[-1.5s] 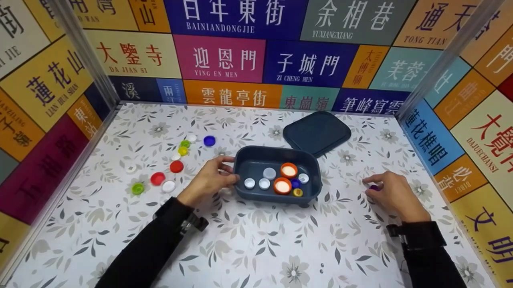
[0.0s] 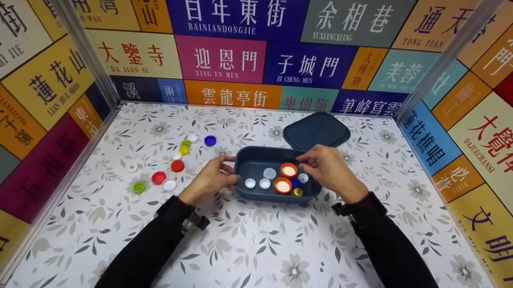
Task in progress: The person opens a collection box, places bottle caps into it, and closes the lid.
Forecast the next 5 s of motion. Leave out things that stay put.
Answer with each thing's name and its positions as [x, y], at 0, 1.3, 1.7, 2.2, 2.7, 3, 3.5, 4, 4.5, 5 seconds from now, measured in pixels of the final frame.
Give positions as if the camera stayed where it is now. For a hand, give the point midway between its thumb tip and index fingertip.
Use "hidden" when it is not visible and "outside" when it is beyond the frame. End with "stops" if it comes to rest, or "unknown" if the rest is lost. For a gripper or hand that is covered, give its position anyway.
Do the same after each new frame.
left hand: [243, 165] [243, 166] [243, 166] [243, 166] [233, 159] [213, 150] [211, 149] [212, 134] [222, 137] [222, 142]
right hand: [305, 160] [316, 156] [315, 165] [315, 166] [315, 167] [315, 166] [313, 170] [312, 168] stops

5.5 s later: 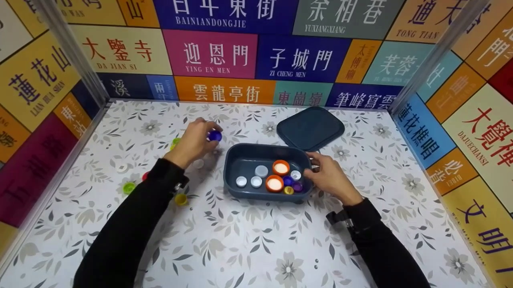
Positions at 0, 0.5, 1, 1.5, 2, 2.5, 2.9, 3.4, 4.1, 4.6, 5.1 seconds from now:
blue bottle cap: [215, 136] [244, 154] [247, 168] stops
translucent yellow bottle cap: [181, 199] [181, 199] [181, 199] [181, 199] [181, 199] [181, 199] [181, 199] [181, 199] [192, 187] [206, 172] hidden
left hand: [224, 134] [253, 153] [255, 164] [257, 164] [254, 159] [231, 146] [210, 169] [188, 191] [198, 180] [216, 169] [250, 163]

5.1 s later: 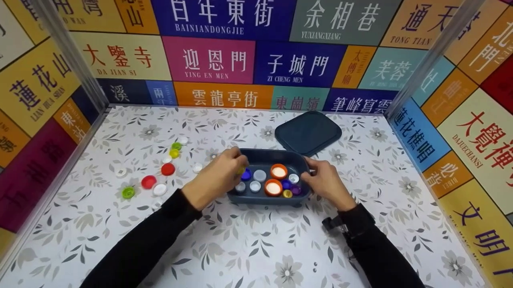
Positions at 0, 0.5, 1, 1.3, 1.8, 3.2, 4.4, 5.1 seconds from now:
white bottle cap: [120, 172] [120, 172] [120, 172] [120, 172] [120, 172] hidden [134, 161] [214, 167]
left hand: [248, 167] [244, 165] [247, 167] [244, 156] [206, 145] [136, 163] [148, 158] [225, 166]

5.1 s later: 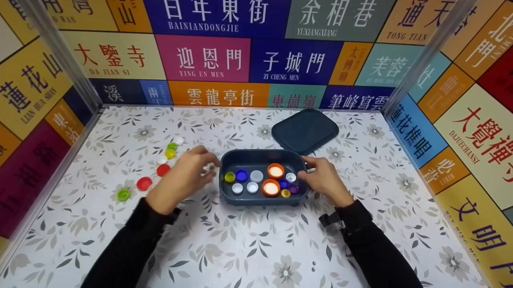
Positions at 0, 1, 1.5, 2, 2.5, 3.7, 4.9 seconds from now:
white bottle cap: [210, 168] [249, 191] [248, 197] stops
white bottle cap: [194, 168] [194, 168] [194, 168] hidden hidden [195, 166] [221, 162]
left hand: [221, 166] [257, 187] [253, 177] [238, 156] [214, 152] [205, 165] [233, 162]

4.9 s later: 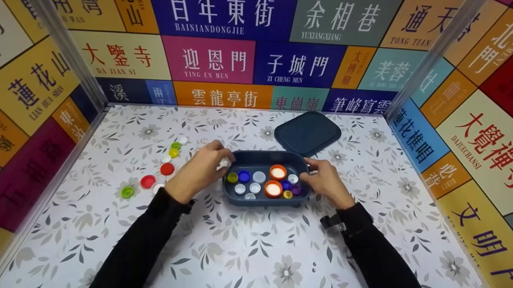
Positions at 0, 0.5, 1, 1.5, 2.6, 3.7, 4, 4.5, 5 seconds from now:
white bottle cap: [224, 162] [244, 179] [242, 186] stops
red bottle cap: [167, 169] [167, 169] [167, 169] [167, 169] [167, 169] [170, 168] [174, 168] [188, 164] [227, 168]
left hand: [236, 162] [253, 180] [255, 182] [255, 172] [186, 163] [183, 170] [185, 169] [199, 163] [238, 168]

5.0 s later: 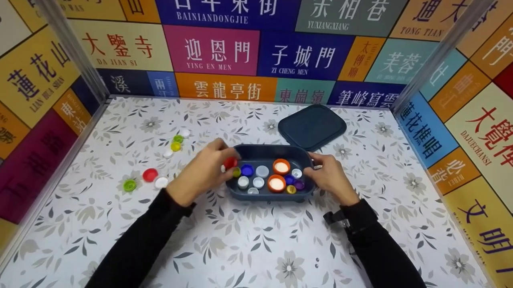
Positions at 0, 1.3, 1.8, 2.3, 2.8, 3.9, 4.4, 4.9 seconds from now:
red bottle cap: [230, 162] [258, 179] stops
white bottle cap: [195, 175] [195, 175] hidden hidden hidden [198, 168] [210, 162] [229, 162]
left hand: [242, 162] [269, 169] [249, 148] [218, 149] [208, 168] [209, 168] [221, 161] [240, 162]

